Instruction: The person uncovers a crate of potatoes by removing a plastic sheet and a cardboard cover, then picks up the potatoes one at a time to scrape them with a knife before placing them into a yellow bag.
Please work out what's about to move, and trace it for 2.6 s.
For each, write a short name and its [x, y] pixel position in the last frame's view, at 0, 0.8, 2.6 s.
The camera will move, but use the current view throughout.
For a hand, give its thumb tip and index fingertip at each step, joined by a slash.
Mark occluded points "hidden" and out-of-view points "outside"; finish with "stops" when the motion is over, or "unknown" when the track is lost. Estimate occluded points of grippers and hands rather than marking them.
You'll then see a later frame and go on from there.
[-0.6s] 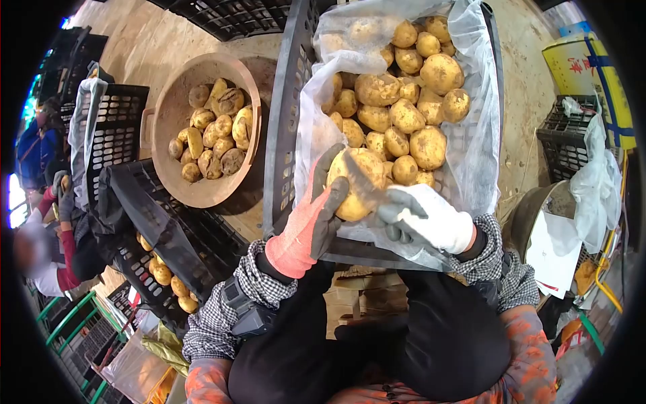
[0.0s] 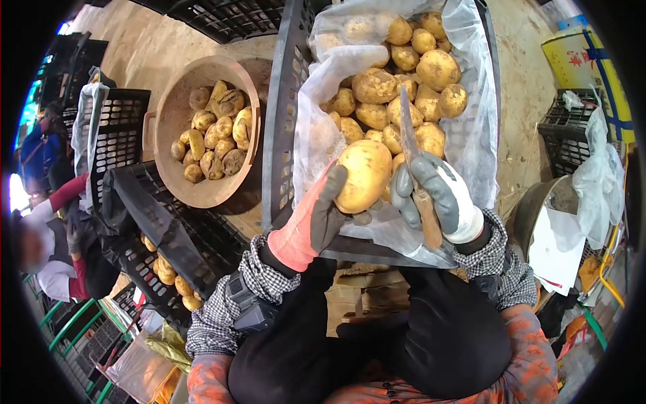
large round yellow potato: [361, 176] [270, 204] hidden
knife with wooden handle: [416, 170] [436, 163] [411, 179]
left hand: [340, 167]/[364, 158] [230, 228]/[266, 182] [291, 315]/[290, 302]
right hand: [419, 171]/[401, 190] [443, 156]/[427, 169] [413, 176]/[410, 177]

